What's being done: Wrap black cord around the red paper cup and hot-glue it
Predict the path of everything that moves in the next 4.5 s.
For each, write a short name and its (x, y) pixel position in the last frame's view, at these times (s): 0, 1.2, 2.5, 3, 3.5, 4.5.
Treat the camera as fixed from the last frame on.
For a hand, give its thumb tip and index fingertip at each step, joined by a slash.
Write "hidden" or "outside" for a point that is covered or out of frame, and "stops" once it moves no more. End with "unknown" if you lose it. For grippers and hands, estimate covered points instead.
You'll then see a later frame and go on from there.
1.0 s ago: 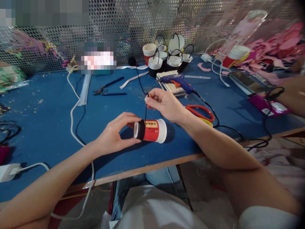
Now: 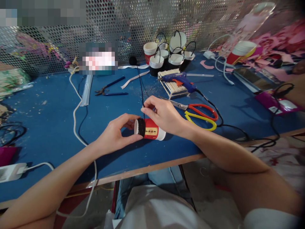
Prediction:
red and white paper cup: (150, 129) (148, 129) (149, 126) (144, 120) (142, 119) (140, 117)
black cord: (142, 98) (139, 101) (140, 97) (139, 93) (137, 92) (136, 91)
blue hot glue gun: (182, 80) (182, 80) (182, 80) (182, 80) (181, 80) (176, 70)
left hand: (141, 137)/(140, 119) (140, 133)/(139, 121) (140, 135)/(142, 118) (136, 129)/(136, 114) (134, 128)/(135, 113) (132, 126)/(134, 111)
right hand: (143, 109)/(147, 111) (140, 114)/(143, 116) (153, 100)/(144, 103) (180, 70)/(174, 72) (190, 80)/(188, 79) (177, 87)/(178, 82)

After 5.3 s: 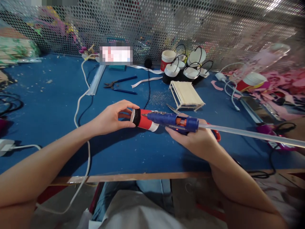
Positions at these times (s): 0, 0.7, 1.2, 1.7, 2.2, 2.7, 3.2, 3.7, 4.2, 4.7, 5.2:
left hand: (135, 125)/(139, 110) (136, 126)/(139, 110) (134, 126)/(141, 112) (134, 125)/(141, 113) (135, 126)/(142, 113) (131, 124)/(142, 117) (131, 124)/(142, 118) (132, 124)/(143, 117) (134, 125)/(143, 115) (137, 131)/(142, 114) (138, 130)/(140, 113)
right hand: (168, 128)/(168, 128) (170, 129)/(167, 131) (177, 128)/(167, 131) (176, 128)/(169, 129) (177, 128)/(171, 130) (179, 125)/(170, 126) (177, 126)/(171, 126) (184, 124)/(171, 128) (179, 126)/(171, 129) (174, 129)/(170, 133) (172, 133)/(176, 136)

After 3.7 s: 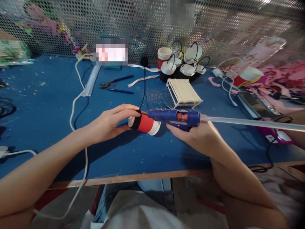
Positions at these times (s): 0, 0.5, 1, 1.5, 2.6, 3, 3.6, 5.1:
red and white paper cup: (144, 124) (145, 124) (144, 124) (143, 123) (145, 124) (145, 126) (148, 128) (150, 132)
black cord: (144, 93) (144, 93) (144, 93) (144, 94) (144, 94) (143, 94) (145, 95) (150, 100)
blue hot glue gun: (175, 117) (175, 118) (174, 123) (173, 125) (179, 101) (186, 82) (192, 92) (192, 92)
left hand: (129, 125)/(140, 117) (131, 126)/(140, 115) (134, 132)/(138, 114) (135, 131)/(136, 113) (133, 131)/(140, 117) (133, 133)/(139, 118) (135, 134)/(142, 121) (137, 134)/(145, 124)
right hand: (181, 123)/(169, 127) (176, 125)/(168, 128) (171, 128)/(168, 132) (170, 132)/(173, 135) (170, 113)/(177, 115) (182, 85)/(188, 92) (142, 102)/(145, 115) (146, 109)/(151, 112)

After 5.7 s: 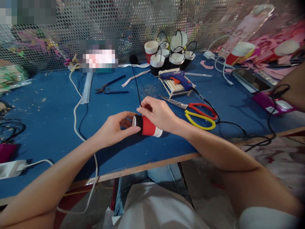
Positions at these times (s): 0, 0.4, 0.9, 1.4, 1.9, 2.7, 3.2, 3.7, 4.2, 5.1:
red and white paper cup: (147, 127) (148, 124) (146, 124) (146, 125) (145, 122) (145, 124) (144, 125) (152, 133) (151, 130) (143, 118)
black cord: (139, 95) (140, 93) (137, 94) (136, 95) (138, 95) (137, 95) (135, 97) (123, 94) (123, 103) (127, 103)
blue hot glue gun: (180, 79) (180, 79) (180, 79) (180, 79) (180, 79) (180, 79) (180, 79) (180, 79) (178, 75) (176, 68)
left hand: (140, 130)/(139, 118) (138, 133)/(140, 113) (137, 130)/(141, 113) (138, 128)/(138, 112) (136, 128)/(137, 112) (139, 130)/(137, 114) (139, 128)/(137, 116) (143, 137)/(146, 119) (140, 136)/(132, 95) (136, 125)/(126, 92)
right hand: (138, 108)/(144, 111) (140, 107)/(145, 109) (140, 107)/(145, 110) (139, 109)/(145, 111) (140, 108)/(146, 110) (139, 110)/(144, 112) (137, 111)/(142, 114) (124, 102)/(126, 104) (154, 83)/(153, 90) (178, 84)/(179, 78)

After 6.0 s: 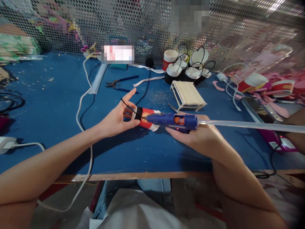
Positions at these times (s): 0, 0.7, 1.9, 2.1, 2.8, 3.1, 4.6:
red and white paper cup: (145, 119) (146, 119) (147, 122) (148, 122) (150, 124) (150, 125) (148, 123)
blue hot glue gun: (173, 120) (174, 121) (177, 117) (177, 116) (181, 115) (184, 117) (182, 118)
left hand: (140, 123)/(136, 90) (141, 124)/(136, 91) (139, 127)/(143, 92) (138, 127)/(144, 92) (137, 130)/(147, 96) (137, 131)/(148, 97) (139, 128)/(143, 93)

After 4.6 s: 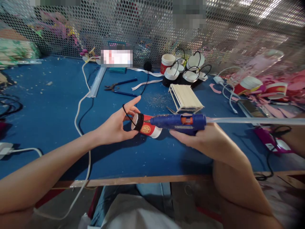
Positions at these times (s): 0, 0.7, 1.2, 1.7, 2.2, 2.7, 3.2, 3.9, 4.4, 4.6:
red and white paper cup: (147, 127) (147, 126) (147, 131) (153, 137) (155, 139) (153, 138) (152, 138) (154, 137) (151, 135) (150, 137)
black cord: (133, 102) (139, 98) (129, 116) (153, 111) (148, 115) (148, 111) (146, 111) (148, 105) stops
blue hot glue gun: (180, 122) (188, 94) (191, 98) stops
left hand: (137, 132)/(141, 98) (137, 132)/(140, 97) (142, 139)/(148, 103) (143, 143)/(147, 104) (143, 144)/(149, 107) (142, 144)/(151, 110) (145, 141)/(148, 112) (143, 143)/(150, 113) (145, 139)/(147, 115) (146, 137)/(147, 117)
right hand: (175, 130)/(173, 129) (189, 97)/(196, 102) (132, 131)/(134, 128) (152, 116)/(156, 117) (152, 116)/(156, 120) (151, 118)/(153, 122) (150, 120)/(153, 123) (152, 119)/(155, 124) (151, 119)/(153, 123) (149, 121)/(150, 125)

